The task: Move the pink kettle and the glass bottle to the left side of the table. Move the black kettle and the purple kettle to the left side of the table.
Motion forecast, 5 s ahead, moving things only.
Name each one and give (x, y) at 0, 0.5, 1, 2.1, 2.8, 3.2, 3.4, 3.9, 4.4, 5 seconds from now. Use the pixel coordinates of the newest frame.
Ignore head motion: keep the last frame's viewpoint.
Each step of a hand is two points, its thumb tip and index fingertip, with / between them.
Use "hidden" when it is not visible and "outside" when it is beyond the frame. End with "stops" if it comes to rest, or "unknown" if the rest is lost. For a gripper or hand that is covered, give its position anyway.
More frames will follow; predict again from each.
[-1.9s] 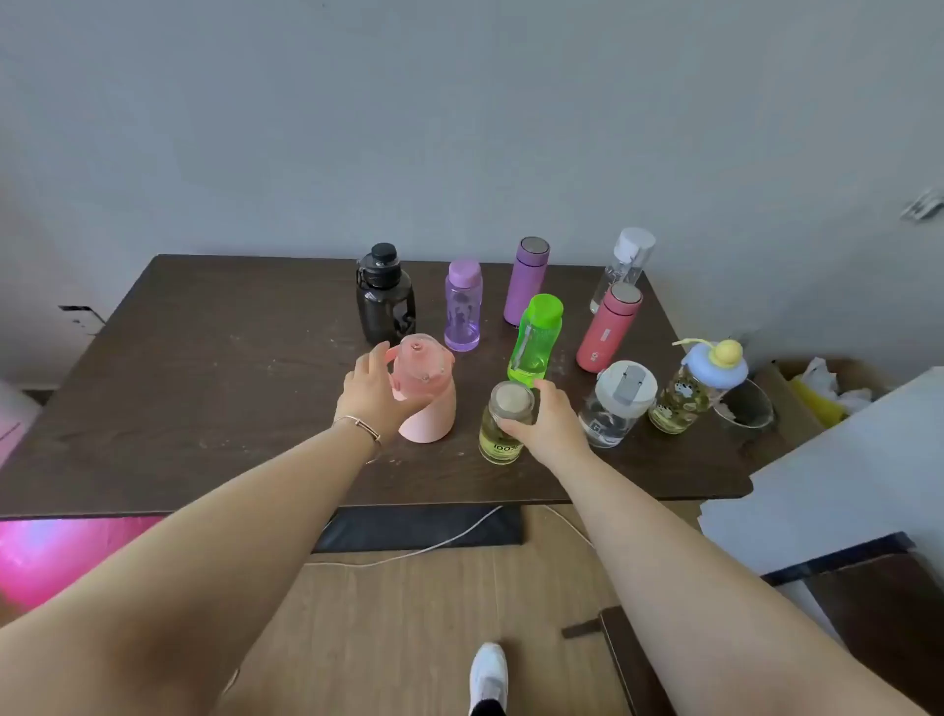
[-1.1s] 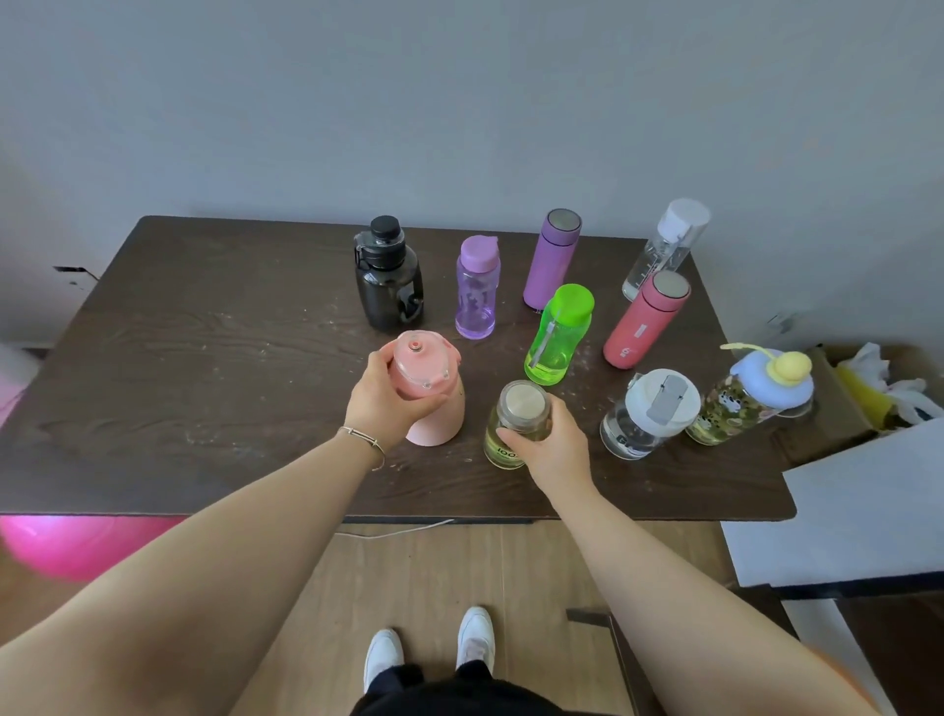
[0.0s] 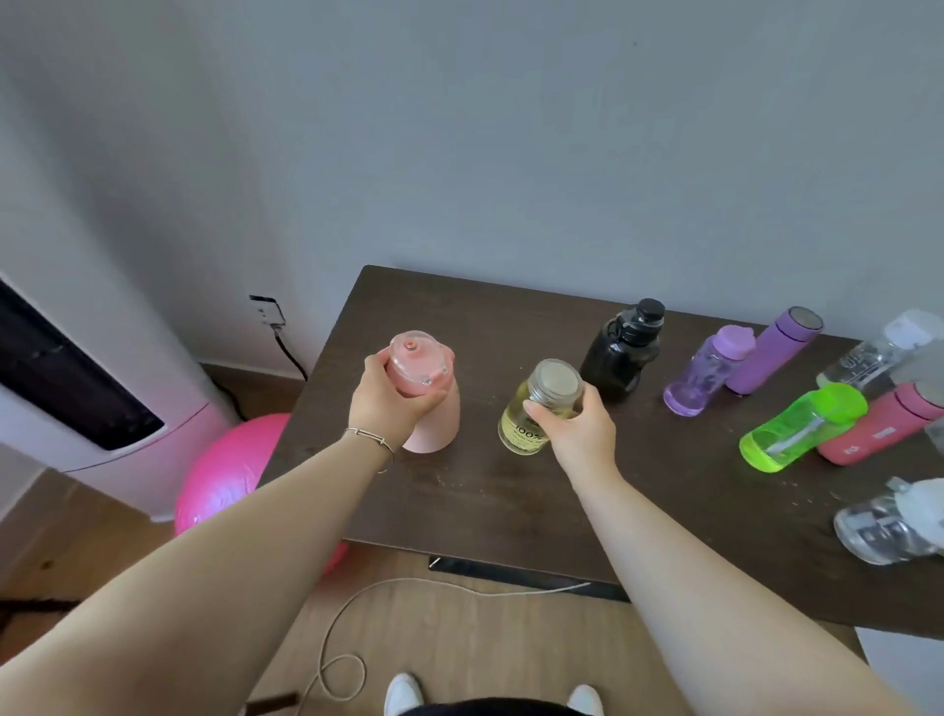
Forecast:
pink kettle: (425, 391) (402, 338) (397, 281) (405, 254) stops
yellowish glass bottle with gray lid: (538, 407) (510, 355) (480, 298) (462, 270) stops
left hand: (448, 388)/(394, 354) (424, 331)/(376, 303) (414, 270)/(379, 247) (416, 244)/(385, 224) (407, 266)/(378, 224) (397, 295)/(397, 246) (399, 307)/(403, 257) (442, 369)/(446, 309) (579, 399)/(584, 335) (615, 368)/(604, 306)
right hand: (526, 404)/(561, 379) (494, 351)/(530, 331) (464, 292)/(493, 278) (447, 263)/(469, 253) (446, 273)/(472, 254) (455, 289)/(473, 252) (460, 304)/(478, 264) (532, 347)/(553, 303) (688, 410)/(722, 366) (715, 386)/(757, 361)

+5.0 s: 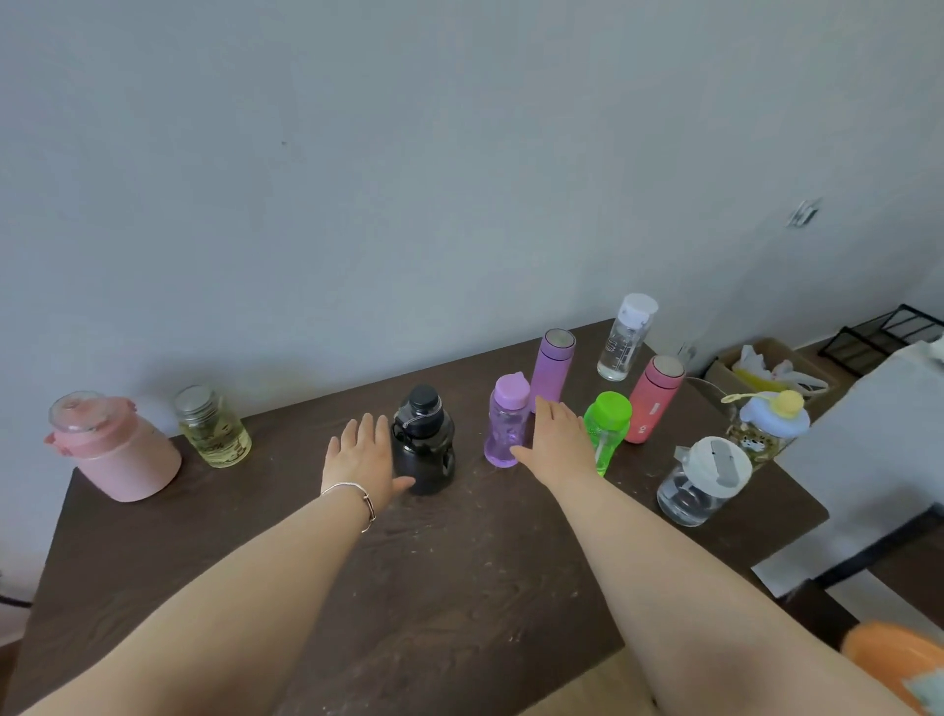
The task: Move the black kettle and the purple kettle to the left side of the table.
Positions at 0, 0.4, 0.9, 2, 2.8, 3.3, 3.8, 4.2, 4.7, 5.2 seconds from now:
black kettle: (423, 440) (423, 440) (423, 437) (210, 505) (78, 520) (89, 519) (102, 510) (110, 509) stops
translucent purple bottle: (507, 421) (507, 421) (508, 417) (371, 442) (232, 463) (193, 467) (202, 476) stops
left hand: (416, 474)/(378, 412) (439, 463)/(394, 420) (447, 455)/(397, 419) (244, 518)/(159, 500) (101, 547)/(28, 520) (105, 537)/(35, 512) (115, 531)/(47, 503) (119, 543)/(33, 517) (99, 618)/(80, 553) (218, 585)/(202, 514)
right hand: (513, 447)/(536, 404) (504, 425)/(520, 390) (500, 422)/(518, 393) (350, 450)/(382, 411) (197, 473)/(251, 427) (160, 483)/(203, 436) (175, 495)/(218, 442) (183, 497)/(218, 445) (221, 555)/(238, 494) (342, 548)/(368, 484)

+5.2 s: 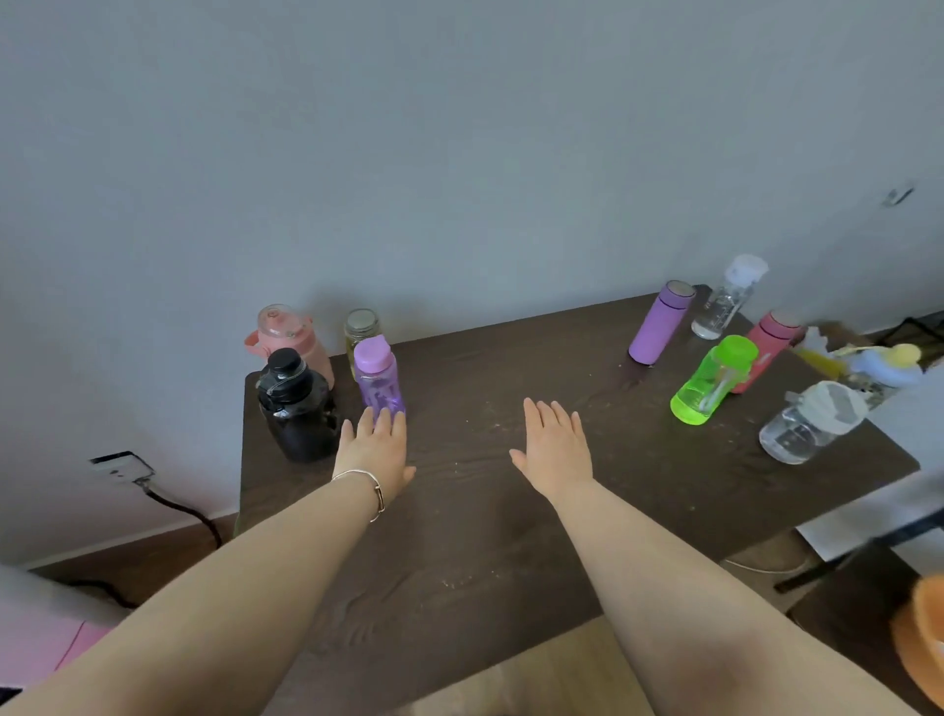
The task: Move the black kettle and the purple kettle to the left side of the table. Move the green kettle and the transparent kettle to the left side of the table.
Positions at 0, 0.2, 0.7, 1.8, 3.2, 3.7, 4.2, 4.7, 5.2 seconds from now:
green bottle: (714, 379) (714, 379) (714, 379) (704, 381) (556, 413) (411, 449) (312, 477) (302, 484) (305, 477)
transparent kettle with white and gray lid: (811, 422) (811, 422) (811, 422) (795, 426) (666, 420) (539, 440) (428, 454) (393, 460) (395, 461)
left hand: (414, 463)/(396, 406) (491, 455)/(472, 399) (666, 438)/(644, 385) (729, 393)/(702, 370) (596, 427)/(557, 410) (442, 461)/(403, 451) (331, 489)/(289, 480) (314, 499)/(274, 489) (319, 493)/(278, 478)
right hand: (511, 443)/(530, 394) (594, 450)/(616, 401) (766, 451)/(792, 407) (800, 406)/(851, 397) (668, 418)/(697, 387) (527, 441)/(560, 401) (405, 461)/(440, 417) (368, 470)/(404, 422) (371, 474)/(407, 421)

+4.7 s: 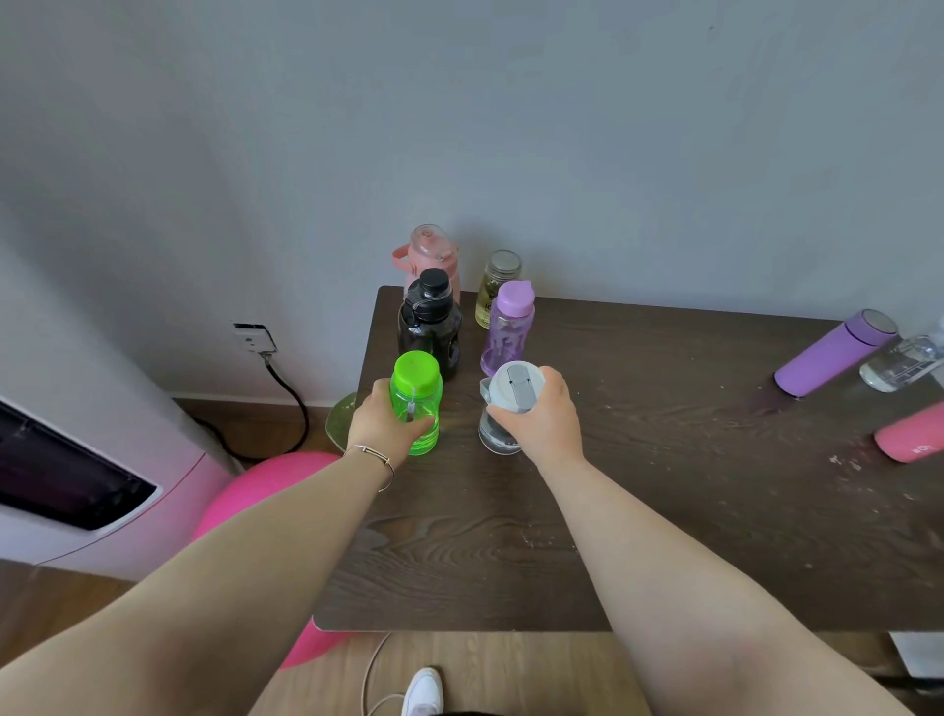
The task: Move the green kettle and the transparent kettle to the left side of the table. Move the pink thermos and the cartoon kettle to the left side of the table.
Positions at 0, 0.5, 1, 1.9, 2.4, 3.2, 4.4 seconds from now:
left hand: (433, 419)/(399, 397) (437, 415)/(403, 389) (440, 405)/(397, 358) (670, 422)/(675, 350) (907, 500)/(932, 431) outside outside
right hand: (490, 409)/(533, 374) (491, 413)/(536, 375) (496, 408)/(543, 360) (781, 447)/(819, 394) outside outside outside

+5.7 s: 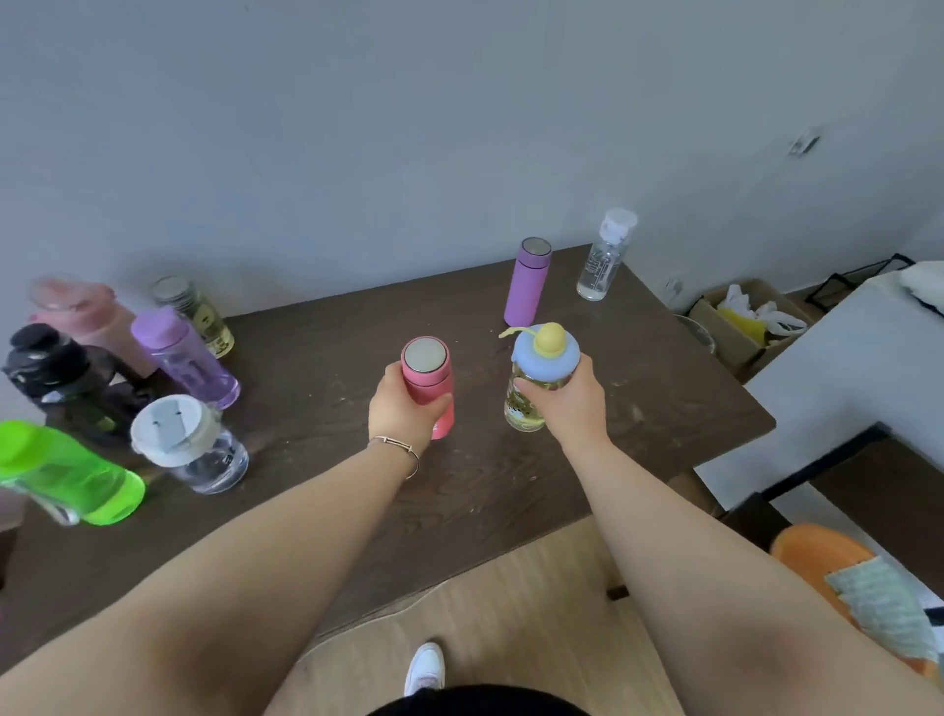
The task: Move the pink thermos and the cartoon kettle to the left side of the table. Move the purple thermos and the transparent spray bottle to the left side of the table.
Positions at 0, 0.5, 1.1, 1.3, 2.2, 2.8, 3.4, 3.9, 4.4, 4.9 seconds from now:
pink thermos: (429, 385) (289, 477) (93, 570) (66, 578) (46, 562) (57, 557) stops
cartoon kettle with blue and yellow lid: (538, 376) (414, 432) (238, 507) (208, 522) (184, 524) (186, 523) stops
left hand: (446, 397)/(415, 374) (314, 484)/(266, 474) (110, 583)/(55, 567) (81, 594)/(26, 575) (54, 579)/(3, 564) (62, 585)/(6, 563) (123, 624)/(74, 614) (329, 585)/(304, 527) (481, 443)/(455, 390) (515, 357)/(499, 312)
right hand: (516, 382)/(559, 351) (388, 449)/(429, 402) (185, 540)/(251, 470) (150, 557)/(220, 483) (123, 558)/(191, 488) (129, 565)/(194, 485) (236, 565)/(258, 496) (431, 514)/(432, 453) (578, 426)/(588, 373) (619, 344)/(645, 308)

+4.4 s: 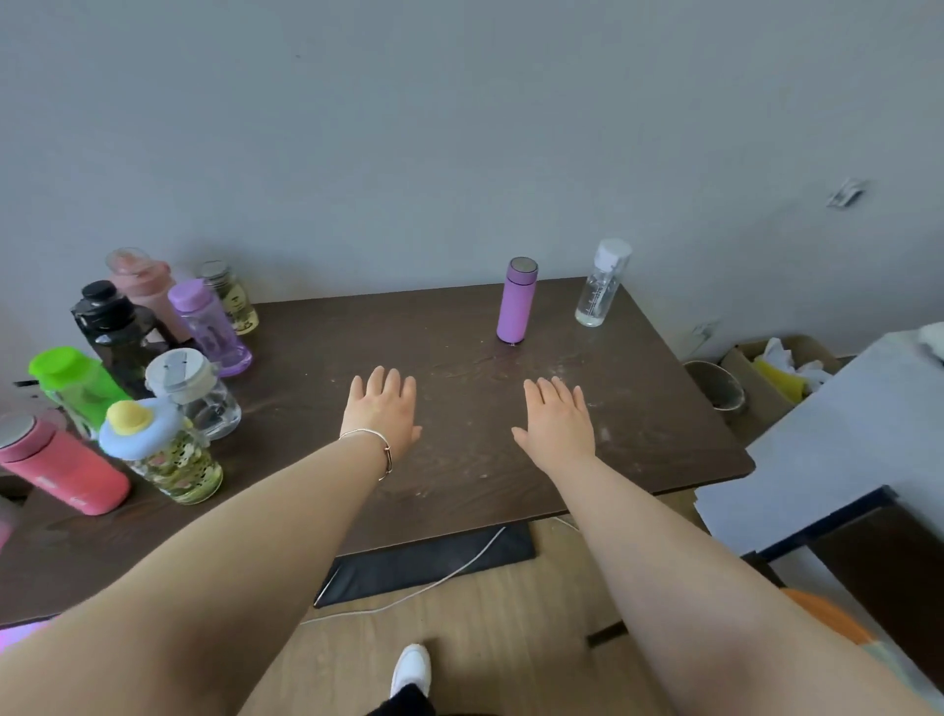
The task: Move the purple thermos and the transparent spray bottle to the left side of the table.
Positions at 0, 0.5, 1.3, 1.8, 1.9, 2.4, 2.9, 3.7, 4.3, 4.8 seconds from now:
purple thermos: (516, 301) (516, 301) (516, 301) (520, 295) (518, 298) (479, 334) (423, 391) (129, 532) (17, 542) (29, 539)
transparent spray bottle with white cap: (602, 282) (602, 282) (602, 282) (602, 282) (598, 288) (569, 337) (528, 382) (288, 474) (154, 519) (143, 516)
left hand: (420, 424)/(406, 374) (477, 359)/(469, 318) (525, 311)/(500, 304) (532, 309)/(513, 299) (531, 311)/(512, 300) (489, 351)/(470, 336) (436, 413)/(411, 395) (157, 553)/(112, 550) (38, 568)/outside (46, 563)/(7, 554)
right hand: (513, 423)/(532, 376) (574, 357)/(606, 327) (592, 280)/(618, 265) (592, 280)/(615, 269) (589, 286)/(613, 275) (554, 336)/(590, 319) (509, 389)/(548, 361) (253, 497)/(305, 444) (95, 544)/(171, 491) (87, 545)/(154, 488)

